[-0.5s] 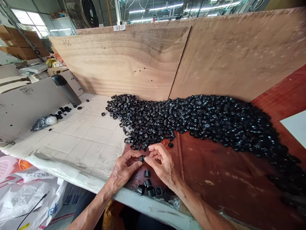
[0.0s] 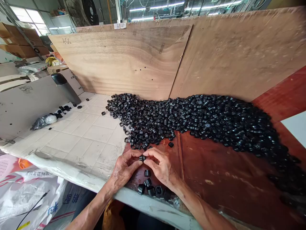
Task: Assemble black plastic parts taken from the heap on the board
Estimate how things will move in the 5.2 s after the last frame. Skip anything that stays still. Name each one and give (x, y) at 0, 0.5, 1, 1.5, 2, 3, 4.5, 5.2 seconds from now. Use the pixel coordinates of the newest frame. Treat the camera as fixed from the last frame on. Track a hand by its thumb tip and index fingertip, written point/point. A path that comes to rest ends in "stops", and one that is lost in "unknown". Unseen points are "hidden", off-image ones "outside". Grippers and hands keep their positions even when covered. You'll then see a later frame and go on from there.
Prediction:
black plastic cap: (142, 158) (141, 157) (142, 158) (142, 158) (143, 170) stops
left hand: (141, 162)/(141, 157) (141, 160)/(140, 156) (142, 161)/(141, 157) (142, 161)/(142, 158) (138, 156)/(137, 156) (143, 156)/(143, 151) stops
right hand: (146, 159)/(144, 158) (145, 159)/(149, 168) (145, 159)/(144, 162) (145, 161)/(145, 161) (154, 154)/(149, 150) (147, 158)/(145, 155) (149, 154)/(148, 160) (147, 157)/(151, 164)

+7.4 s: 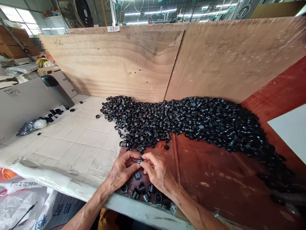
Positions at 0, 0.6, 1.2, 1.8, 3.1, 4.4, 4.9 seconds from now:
black plastic cap: (140, 160) (154, 179) stops
left hand: (141, 164)/(141, 160) (138, 157)/(143, 152) (140, 158)/(141, 157) (143, 157)/(142, 149) (145, 157)/(144, 155) (144, 157)/(143, 152) (144, 161)/(146, 156)
right hand: (143, 162)/(141, 161) (170, 150)/(163, 145) (152, 157)/(151, 155) (149, 156)/(145, 152) (148, 156)/(147, 154) (147, 158)/(149, 160) (147, 158)/(148, 161)

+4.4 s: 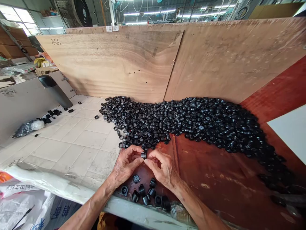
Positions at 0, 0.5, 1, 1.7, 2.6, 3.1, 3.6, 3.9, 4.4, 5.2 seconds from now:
handful of assembled black caps: (146, 194) (146, 194) (148, 193) (133, 221) hidden hidden hidden hidden hidden hidden
left hand: (144, 159)/(142, 154) (143, 163)/(146, 158) (143, 176)/(149, 171) (126, 208)/(134, 204) (125, 172)/(121, 170) (131, 155)/(120, 139) (135, 156)/(124, 136) (138, 158)/(127, 136) (139, 157)/(127, 138) (118, 114)/(115, 112)
right hand: (147, 160)/(149, 162) (147, 160)/(148, 162) (158, 203)/(159, 174) outside/(128, 221) (174, 153)/(173, 140) (193, 134)/(200, 128) (176, 129)/(182, 124) (162, 133)/(169, 127) (152, 138)/(154, 131) (152, 139)/(153, 131)

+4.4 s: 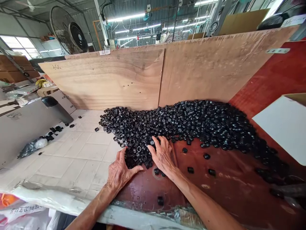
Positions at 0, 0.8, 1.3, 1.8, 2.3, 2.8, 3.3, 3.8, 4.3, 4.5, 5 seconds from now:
black plastic cap: hidden hidden hidden hidden hidden hidden (144, 186) (142, 182) (139, 180) stops
left hand: (140, 164)/(127, 147) (117, 125)/(115, 123) (124, 142)/(123, 141) (134, 195)/(125, 155) (139, 197)/(128, 157) (140, 190)/(128, 156) (143, 190)/(143, 181) (142, 184)/(144, 182) (137, 184)/(139, 177) stops
right hand: (151, 144)/(153, 137) (151, 145)/(151, 137) (152, 145)/(151, 140) (153, 163)/(159, 143) (150, 202)/(165, 168) (144, 164)/(148, 148) (154, 184)/(151, 181) (160, 179)/(154, 181) (145, 184)/(139, 179) (144, 183)/(141, 176) (144, 179)/(139, 177)

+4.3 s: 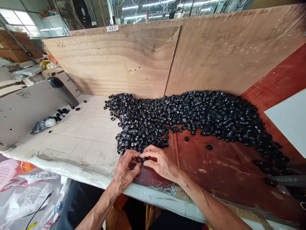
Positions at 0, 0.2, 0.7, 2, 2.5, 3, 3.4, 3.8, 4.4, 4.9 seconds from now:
right hand: (146, 163)/(140, 159) (145, 162)/(142, 156) (145, 159)/(141, 157) (144, 161)/(144, 160) (146, 160)/(142, 159) (145, 158)/(143, 154) (144, 156)/(144, 160) (144, 157)/(144, 163) (144, 156)/(145, 165) (141, 163)/(146, 166)

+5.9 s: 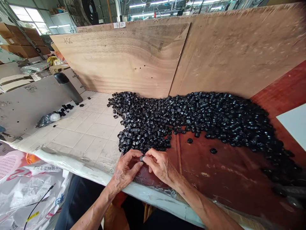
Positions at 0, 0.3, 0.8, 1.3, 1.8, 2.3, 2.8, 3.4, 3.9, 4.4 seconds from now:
black plastic cap: (142, 158) (142, 158) (143, 171) (139, 178) stops
black plastic cap: hidden hidden hidden hidden hidden (138, 157) (141, 158) (144, 155) stops
left hand: (141, 162)/(142, 157) (140, 163)/(141, 158) (138, 173)/(145, 173) (133, 160)/(130, 160) (144, 162)/(148, 157) (143, 157)/(141, 155) (142, 159)/(142, 154) (145, 159)/(145, 155) stops
right hand: (145, 158)/(146, 162) (145, 161)/(144, 161) (141, 169)/(146, 173) (150, 160)/(146, 158) (160, 156)/(157, 154) (157, 157)/(154, 157) (152, 158)/(151, 156) (148, 157)/(147, 154) (147, 157)/(145, 156) (148, 156)/(146, 150)

